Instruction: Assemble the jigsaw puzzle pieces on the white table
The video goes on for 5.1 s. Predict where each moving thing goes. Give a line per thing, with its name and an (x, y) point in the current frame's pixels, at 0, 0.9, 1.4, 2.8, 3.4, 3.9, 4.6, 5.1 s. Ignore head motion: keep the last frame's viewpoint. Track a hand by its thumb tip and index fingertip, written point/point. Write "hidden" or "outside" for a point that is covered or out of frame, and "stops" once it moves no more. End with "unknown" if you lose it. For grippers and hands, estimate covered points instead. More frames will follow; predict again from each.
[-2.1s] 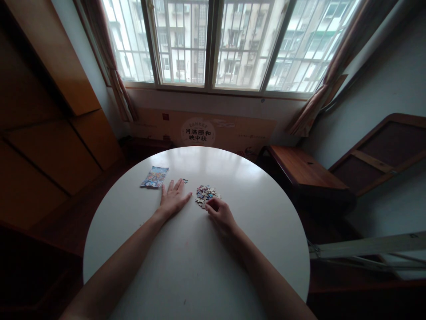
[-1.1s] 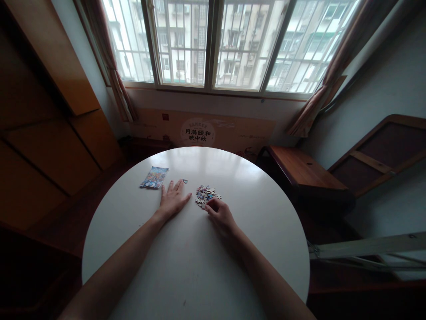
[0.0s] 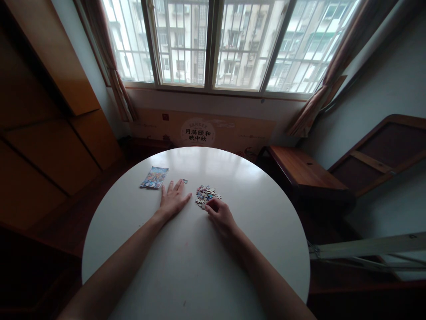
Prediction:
left hand: (190, 194)/(184, 182) (197, 202)/(200, 200) (198, 202)/(199, 201) (204, 205)/(208, 199) (205, 207)/(207, 207) (202, 200)/(202, 202) stops
right hand: (206, 207)/(206, 209) (215, 201)/(214, 199) (211, 206)/(209, 203) (209, 200)/(210, 205) (209, 200)/(210, 206) (210, 201)/(210, 200) stops

